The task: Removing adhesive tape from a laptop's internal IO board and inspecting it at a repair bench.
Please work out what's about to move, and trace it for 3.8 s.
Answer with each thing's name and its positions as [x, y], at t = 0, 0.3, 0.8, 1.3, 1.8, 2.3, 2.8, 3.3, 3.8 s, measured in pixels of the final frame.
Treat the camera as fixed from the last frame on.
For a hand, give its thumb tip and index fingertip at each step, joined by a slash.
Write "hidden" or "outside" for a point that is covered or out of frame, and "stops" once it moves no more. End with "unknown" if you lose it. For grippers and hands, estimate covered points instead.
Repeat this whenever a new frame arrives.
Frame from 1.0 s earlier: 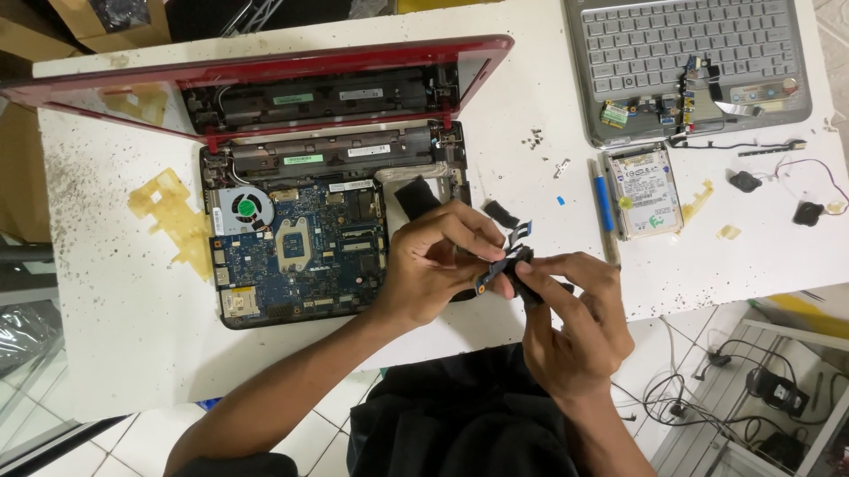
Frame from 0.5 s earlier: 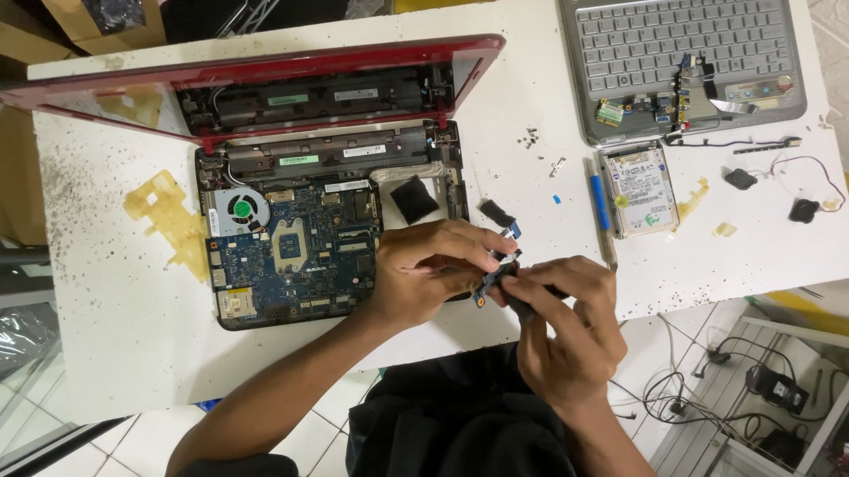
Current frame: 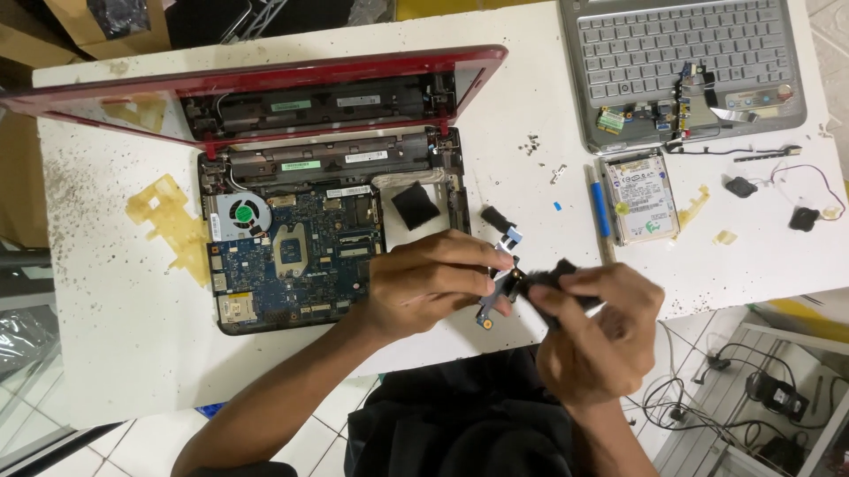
small blue IO board with ribbon cable: [499, 290] [502, 289] [496, 248] [505, 258] [509, 256] [514, 264] [508, 277] [512, 284] [517, 294]
black cloth-like tape piece: [554, 285] [543, 291] [548, 274] [526, 272] [542, 267] [549, 276] [554, 281] [559, 284] [572, 273]
left hand: [506, 303]/[491, 283] [502, 300]/[493, 286] [496, 274]/[481, 240] [500, 277]/[497, 264] [501, 264]/[505, 217] [501, 277]/[508, 234] [501, 298]/[481, 277] [498, 310]/[489, 286] [509, 315]/[499, 292]
right hand: [522, 293]/[537, 290] [522, 289]/[538, 291] [562, 269]/[558, 257] [527, 265]/[522, 255] [518, 266]/[532, 243] [523, 272]/[534, 253] [530, 265]/[523, 268] [534, 276]/[526, 278] [539, 250]/[550, 300]

